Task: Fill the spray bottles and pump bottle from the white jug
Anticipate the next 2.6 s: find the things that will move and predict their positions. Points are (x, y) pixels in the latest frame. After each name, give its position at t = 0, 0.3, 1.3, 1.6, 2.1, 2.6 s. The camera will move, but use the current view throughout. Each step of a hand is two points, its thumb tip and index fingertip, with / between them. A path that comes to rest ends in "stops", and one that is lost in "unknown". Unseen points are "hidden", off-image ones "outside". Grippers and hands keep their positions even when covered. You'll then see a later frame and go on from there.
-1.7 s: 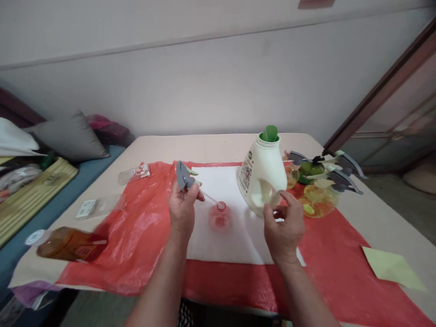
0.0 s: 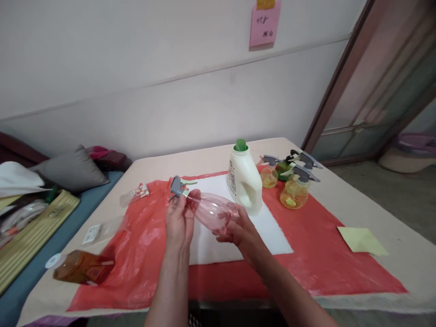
right hand: (227, 220)/(225, 208) (232, 211)/(222, 208) (228, 209)/(215, 217) (226, 215)/(221, 212) (223, 218)/(222, 206) (216, 234)/(223, 205)

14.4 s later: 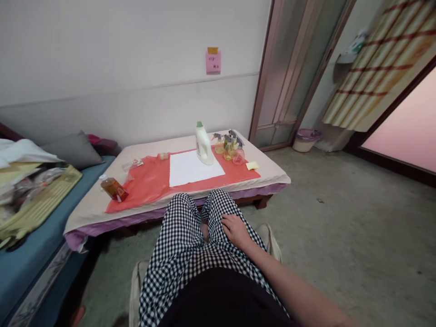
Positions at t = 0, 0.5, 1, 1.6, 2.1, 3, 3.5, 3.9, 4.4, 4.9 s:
right hand: (222, 225)/(221, 222) (223, 225)/(221, 222) (224, 225)/(221, 222) (224, 226)/(220, 223) (219, 228)/(214, 225) (226, 225)/(219, 223) (220, 224)/(215, 224) (225, 202)/(221, 201) (249, 175)/(249, 171) (249, 174)/(253, 171)

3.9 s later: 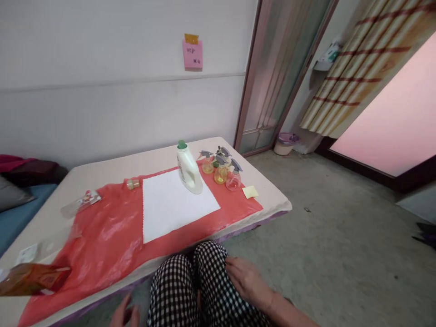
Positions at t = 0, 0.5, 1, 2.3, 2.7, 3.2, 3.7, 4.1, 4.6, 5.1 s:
white detergent jug with green spout: (189, 169) (189, 169) (189, 169) (188, 172) (173, 191) (178, 194) stops
right hand: (231, 274)/(224, 270) (248, 208)/(248, 201) (248, 206)/(251, 200) (189, 174)/(191, 174) (181, 190)/(183, 193) (200, 208)/(201, 196) (211, 252)/(202, 245) (210, 250)/(203, 247) (210, 249)/(204, 250) (212, 247)/(206, 251)

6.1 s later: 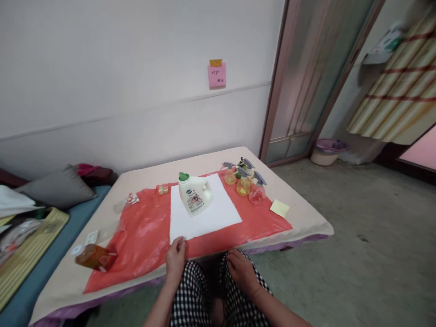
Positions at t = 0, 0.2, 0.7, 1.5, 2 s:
left hand: (182, 241)/(183, 237) (177, 257)/(180, 255) (180, 257)/(182, 254) (185, 254)/(173, 238) (193, 254)/(176, 237)
right hand: (231, 260)/(226, 263) (231, 260)/(225, 262) (231, 261)/(226, 263) (231, 249)/(234, 226) (237, 243)/(239, 216)

